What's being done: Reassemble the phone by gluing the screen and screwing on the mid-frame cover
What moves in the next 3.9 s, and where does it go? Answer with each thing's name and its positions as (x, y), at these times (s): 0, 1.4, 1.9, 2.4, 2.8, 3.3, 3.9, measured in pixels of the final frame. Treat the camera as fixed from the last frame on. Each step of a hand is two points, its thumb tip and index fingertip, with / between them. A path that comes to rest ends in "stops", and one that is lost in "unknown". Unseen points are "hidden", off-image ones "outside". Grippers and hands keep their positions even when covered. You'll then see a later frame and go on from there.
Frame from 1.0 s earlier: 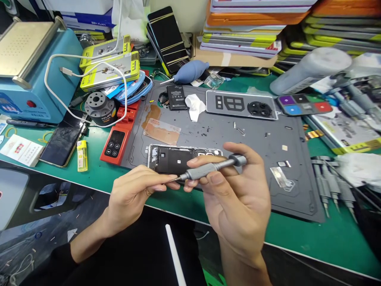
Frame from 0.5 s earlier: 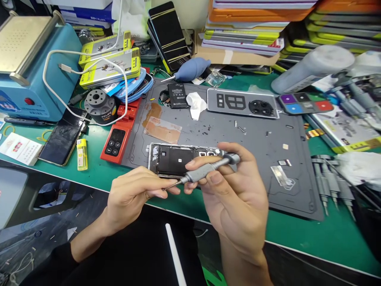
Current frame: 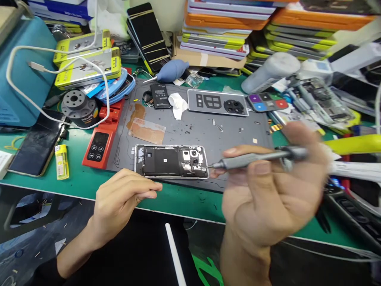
grey precision screwdriver: (253, 160) (212, 150) (204, 156) (242, 163) (175, 162) (170, 162) (167, 177)
left hand: (154, 189)/(161, 190) (144, 181)/(147, 185) (94, 190)/(105, 207) (141, 183)/(146, 181) (146, 187)/(151, 184) (143, 189)/(150, 185) (141, 184)/(144, 183)
right hand: (251, 159)/(293, 127) (207, 155)/(224, 131) (208, 154)/(222, 138) (212, 166)/(283, 124) (166, 168)/(194, 132) (164, 166)/(185, 135) (149, 183)/(185, 160)

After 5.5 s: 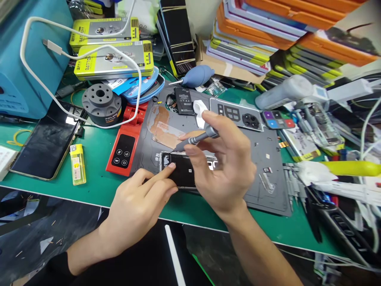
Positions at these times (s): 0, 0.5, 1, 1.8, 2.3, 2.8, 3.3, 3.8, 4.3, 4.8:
grey precision screwdriver: (194, 139) (193, 143) (192, 143) (200, 141) (193, 143) (191, 140) (195, 139) (196, 134) (187, 133) (188, 135)
left hand: (172, 187)/(172, 187) (160, 188)/(167, 187) (132, 188)/(138, 191) (169, 185)/(165, 188) (171, 185)/(164, 189) (169, 185)/(164, 190) (167, 185)/(164, 188) (168, 184)/(163, 186) stops
right hand: (183, 150)/(210, 116) (199, 141)/(196, 115) (199, 140)/(194, 118) (191, 145)/(212, 118) (194, 143)/(201, 119) (190, 144)/(199, 117) (190, 145)/(206, 115) (193, 141)/(196, 112) (186, 152)/(186, 112) (187, 142)/(196, 109)

